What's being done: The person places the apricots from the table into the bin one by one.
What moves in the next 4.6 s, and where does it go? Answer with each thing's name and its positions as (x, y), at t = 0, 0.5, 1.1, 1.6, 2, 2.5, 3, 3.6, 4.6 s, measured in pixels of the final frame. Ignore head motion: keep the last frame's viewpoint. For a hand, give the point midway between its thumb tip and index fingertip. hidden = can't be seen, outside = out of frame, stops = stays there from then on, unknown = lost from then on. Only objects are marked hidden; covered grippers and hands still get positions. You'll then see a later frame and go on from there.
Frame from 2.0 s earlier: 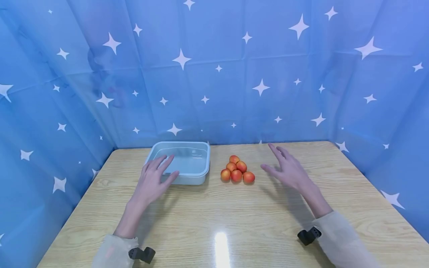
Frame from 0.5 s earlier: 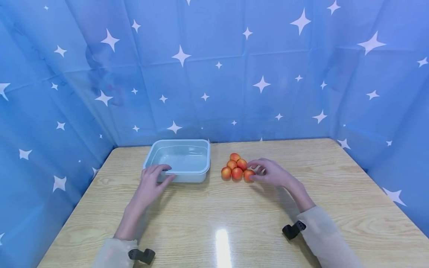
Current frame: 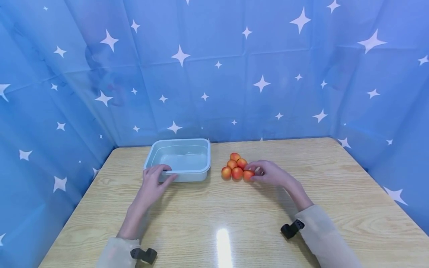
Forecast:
red-orange apricot: (249, 176) (248, 175) (247, 169) (242, 164) (237, 158) (226, 153) (212, 154) (204, 159) (200, 156)
right hand: (254, 175) (253, 174) (251, 168) (246, 163) (241, 158) (231, 153) (217, 154) (210, 159) (217, 157)

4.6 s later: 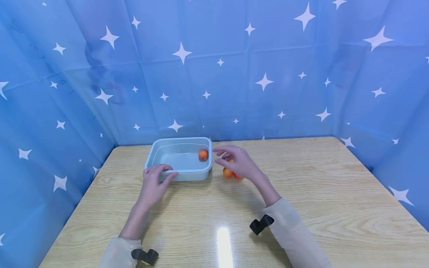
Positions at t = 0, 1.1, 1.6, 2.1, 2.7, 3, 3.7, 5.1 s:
red-orange apricot: (244, 164) (244, 164) (244, 164) (244, 164) (244, 163) (247, 164) (249, 162) (231, 152)
right hand: (219, 157) (236, 151) (243, 152) (248, 155) (248, 160) (250, 164) (251, 162) (234, 152)

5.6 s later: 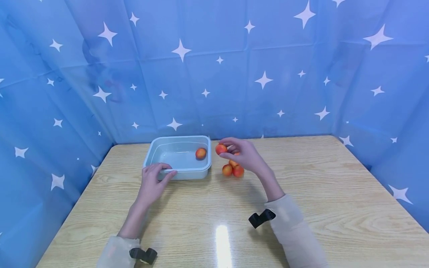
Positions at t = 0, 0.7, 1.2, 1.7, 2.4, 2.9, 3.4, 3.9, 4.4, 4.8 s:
red-orange apricot: (221, 150) (208, 150) (201, 155) (166, 165) hidden hidden hidden hidden hidden hidden
right hand: (225, 149) (212, 150) (207, 153) (210, 154) (214, 154) (221, 157) (228, 161) (237, 162) (241, 168) (243, 172)

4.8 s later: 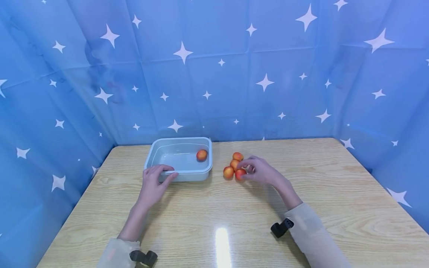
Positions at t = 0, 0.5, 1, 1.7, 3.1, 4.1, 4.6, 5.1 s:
red-orange apricot: (241, 174) (242, 175) (241, 171) (232, 160) (209, 157) (186, 156) stops
right hand: (244, 174) (245, 177) (244, 173) (237, 160) (214, 158) (214, 157) (218, 155) (224, 157)

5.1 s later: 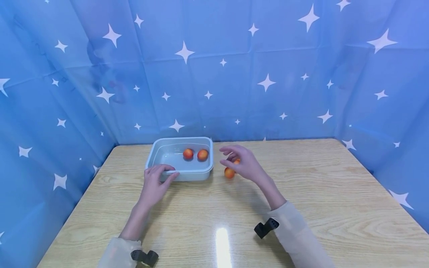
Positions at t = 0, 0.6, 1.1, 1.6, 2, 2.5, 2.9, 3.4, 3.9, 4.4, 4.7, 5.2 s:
yellow-orange apricot: (229, 173) (229, 173) (229, 173) (230, 174) (230, 177) (231, 180) (229, 176) (226, 167) (222, 158) (213, 159) (177, 170) (177, 170)
right hand: (226, 157) (232, 161) (234, 167) (234, 174) (234, 177) (234, 180) (233, 177) (231, 168) (227, 160) (217, 160) stops

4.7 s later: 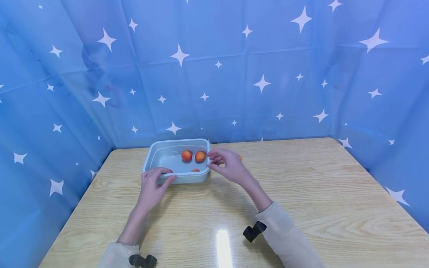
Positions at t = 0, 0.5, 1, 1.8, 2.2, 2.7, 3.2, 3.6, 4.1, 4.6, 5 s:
yellow-orange apricot: (233, 167) (233, 167) (233, 167) (233, 167) (233, 167) (233, 167) (233, 170) (233, 170) (232, 167) (229, 159) (225, 156)
right hand: (213, 161) (216, 160) (223, 156) (233, 153) (236, 157) (237, 162) (236, 168) (236, 171) (235, 167) (233, 159) (229, 155)

